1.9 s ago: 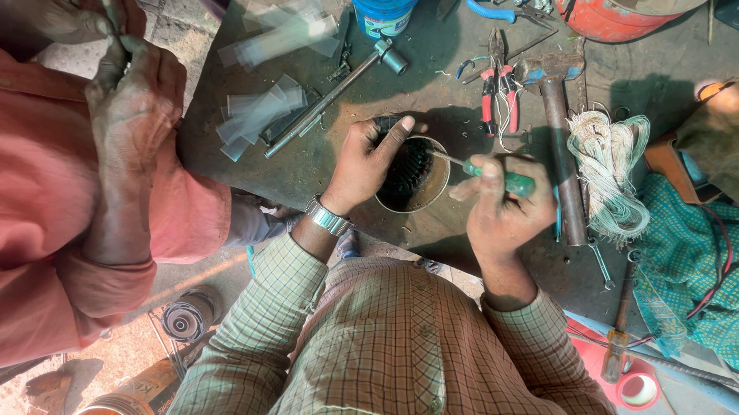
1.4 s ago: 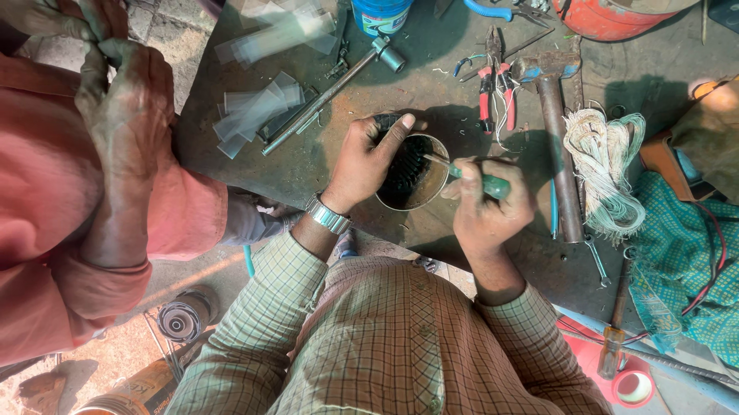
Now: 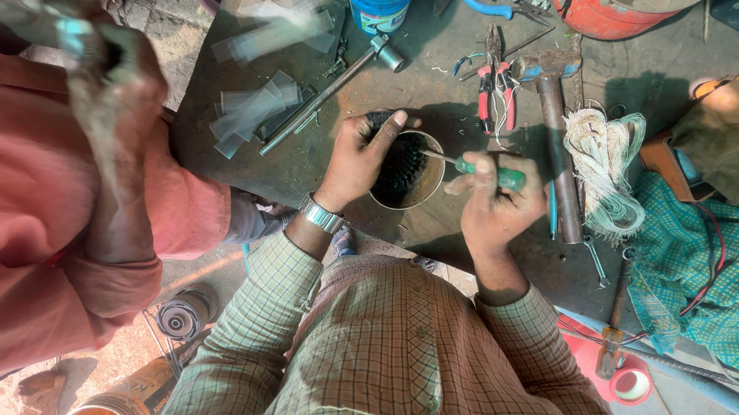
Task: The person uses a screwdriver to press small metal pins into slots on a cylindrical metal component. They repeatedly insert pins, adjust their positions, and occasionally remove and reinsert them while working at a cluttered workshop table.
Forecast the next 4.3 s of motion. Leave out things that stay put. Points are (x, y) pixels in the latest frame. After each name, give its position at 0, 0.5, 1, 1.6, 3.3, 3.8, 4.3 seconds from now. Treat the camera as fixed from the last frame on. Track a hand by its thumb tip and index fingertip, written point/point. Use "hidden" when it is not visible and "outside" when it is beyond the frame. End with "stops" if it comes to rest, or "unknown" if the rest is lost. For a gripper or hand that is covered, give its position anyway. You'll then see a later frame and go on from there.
green-handled screwdriver: (479, 171) (480, 174) (470, 174) (490, 186) (487, 206) (505, 223) (508, 229)
cylindrical metal motor stator: (406, 168) (409, 171) (408, 170) (412, 174) hidden (419, 186) (455, 177)
left hand: (403, 117)/(416, 124) (408, 120)/(417, 126) (407, 121)/(416, 128) (425, 137)/(420, 137) unknown
right hand: (483, 158)/(487, 159) (481, 163)/(490, 166) (477, 160)/(485, 166) (497, 177)/(505, 178) (459, 233)/(466, 215) (478, 258)/(483, 240) (501, 253)/(502, 239)

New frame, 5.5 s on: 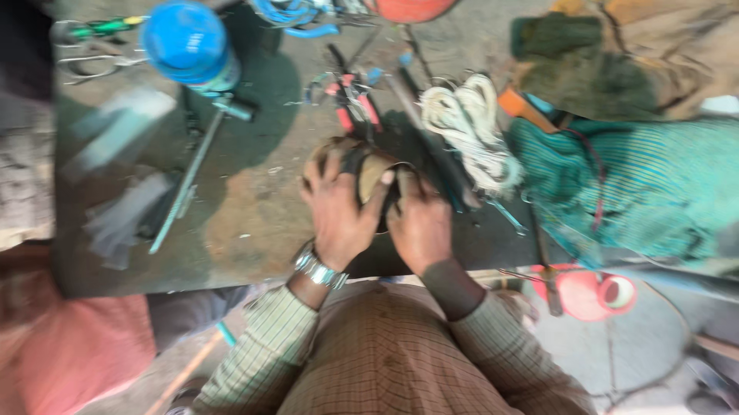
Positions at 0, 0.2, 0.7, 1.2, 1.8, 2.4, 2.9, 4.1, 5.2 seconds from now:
cylindrical metal motor stator: (369, 182) (364, 185) (384, 184) (382, 183) (373, 206) (383, 214) (379, 218) (379, 218) (375, 200)
bunch of small metal pins: hidden hidden hidden hidden (453, 188) (313, 155) (279, 156) (287, 163) (261, 161)
left hand: (387, 178)/(366, 152) (393, 193)/(368, 162) (412, 197)/(380, 162) (411, 199)/(382, 162) (407, 244)/(389, 200) (374, 252)/(364, 219) (212, 206)/(206, 210) (266, 180)/(255, 182) (404, 244)/(405, 213)
right hand: (394, 201)/(402, 167) (399, 209)/(402, 178) (416, 195)/(418, 181) (414, 199)/(418, 185) (466, 195)/(471, 184) (336, 152)/(334, 141) (294, 146)/(290, 136) (295, 156)/(288, 146) (457, 198)/(448, 190)

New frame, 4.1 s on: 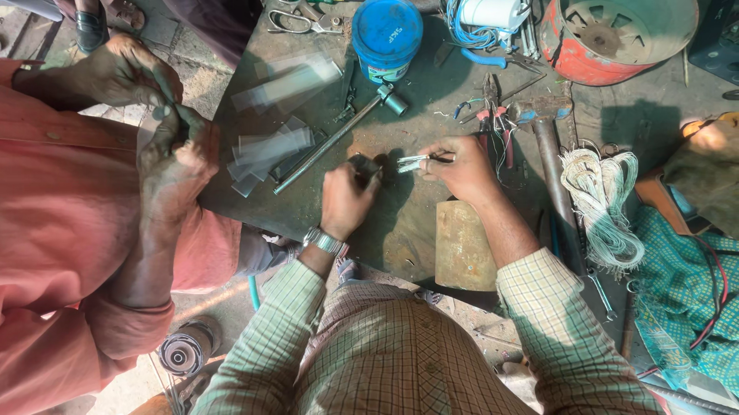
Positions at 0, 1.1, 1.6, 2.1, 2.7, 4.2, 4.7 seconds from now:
cylindrical metal motor stator: (465, 246) (470, 227) (475, 219) (479, 216) (474, 214) (476, 221) (471, 232)
bunch of small metal pins: (412, 163) (386, 150) stops
bunch of small metal pins: hidden hidden hidden hidden hidden (581, 226) (415, 160)
left hand: (379, 169)/(368, 167) (484, 279)/(496, 252) (498, 216)/(502, 192) (494, 198)/(493, 178) (498, 199)/(497, 180) (493, 223)/(498, 200) (497, 278)/(499, 254)
right hand: (414, 159)/(410, 148) (549, 259)/(545, 248) (485, 243)/(497, 226) (497, 247)/(508, 241) (492, 218)/(504, 206) (569, 240)/(576, 231) (425, 162)/(424, 149)

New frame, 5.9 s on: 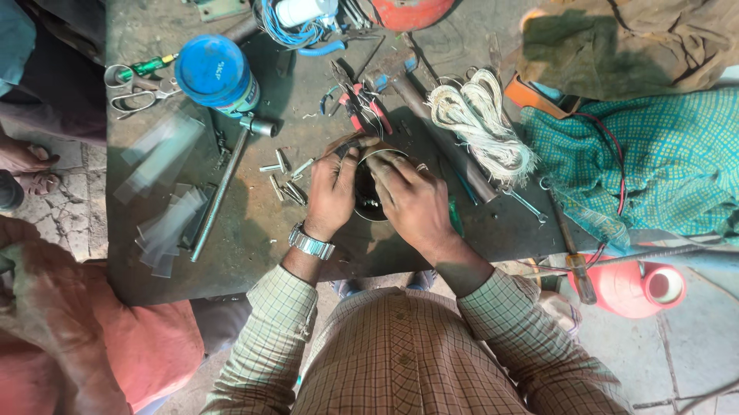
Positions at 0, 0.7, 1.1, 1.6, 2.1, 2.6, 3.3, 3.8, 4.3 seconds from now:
cylindrical metal motor stator: (375, 181) (376, 182) (383, 188) (386, 181) (410, 209) (406, 206) (386, 188) (391, 188) (391, 184)
bunch of small metal pins: hidden hidden hidden (426, 145) (306, 173) (302, 174) (283, 185) stops
left hand: (355, 151)/(369, 141) (375, 158)/(375, 144) (383, 163)/(381, 148) (376, 157)/(375, 146) (413, 193)/(404, 163) (405, 188)/(393, 166) (385, 166)/(376, 150) stops
right hand: (375, 177)/(371, 160) (384, 184)/(380, 171) (391, 196)/(386, 182) (440, 160)/(437, 147) (331, 166)/(317, 168) (316, 160)/(290, 167) (405, 214)/(399, 197) (393, 215)/(391, 204) (387, 220)/(391, 210)

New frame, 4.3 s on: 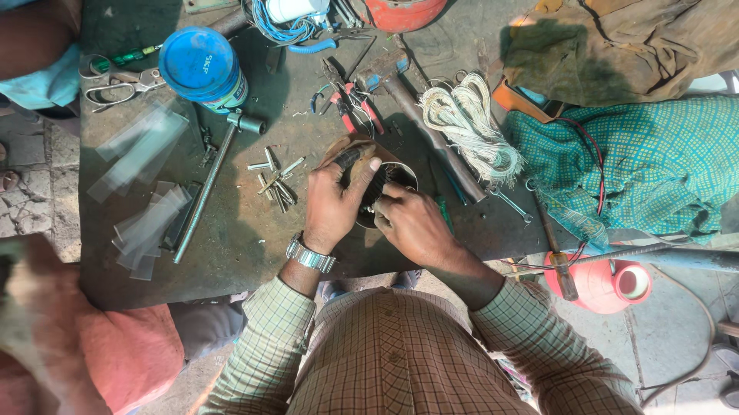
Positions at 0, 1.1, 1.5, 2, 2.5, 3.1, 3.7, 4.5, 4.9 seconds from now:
small metal pin: hidden hidden hidden hidden hidden hidden hidden (355, 266) (268, 203)
left hand: (375, 163)/(369, 147) (380, 143)/(365, 153) (385, 149)/(374, 148) (384, 149)/(371, 148) (373, 143)/(357, 157) (377, 147)/(360, 158) (380, 153)/(363, 159) (381, 150)/(361, 155) (380, 159)/(366, 149)
right hand: (377, 219)/(382, 210) (336, 249)/(332, 234) (401, 203)/(392, 193) (410, 204)/(389, 183) (410, 242)/(400, 239) (383, 227)/(374, 220) (375, 207)/(375, 198) (363, 272)/(360, 264) (322, 257)/(317, 251)

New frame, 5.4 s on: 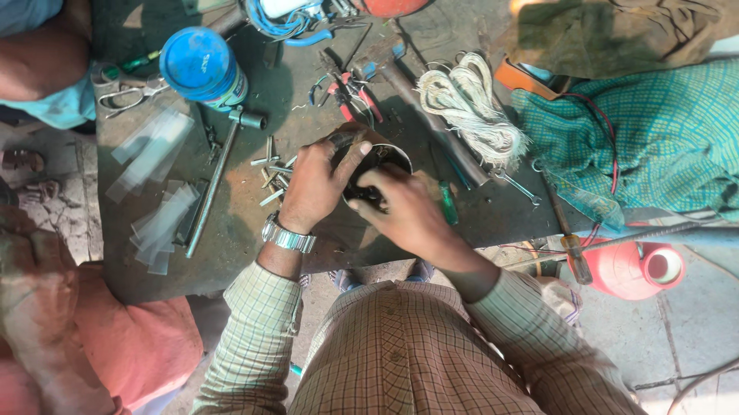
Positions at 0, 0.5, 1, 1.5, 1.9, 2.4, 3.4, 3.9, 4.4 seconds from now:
left hand: (366, 149)/(348, 155) (359, 150)/(352, 134) (362, 154)/(354, 137) (367, 154)/(357, 139) (369, 158)/(356, 144) (367, 143)/(360, 136) (361, 146)/(357, 136) (366, 147)/(358, 147) (364, 140)/(359, 133)
right hand: (353, 203)/(363, 188) (344, 204)/(352, 180) (347, 202)/(356, 195) (352, 202)/(358, 178) (354, 199)/(355, 183) (380, 251)/(374, 245) (362, 228)/(352, 218) (354, 199)/(350, 184) (341, 250)/(342, 242)

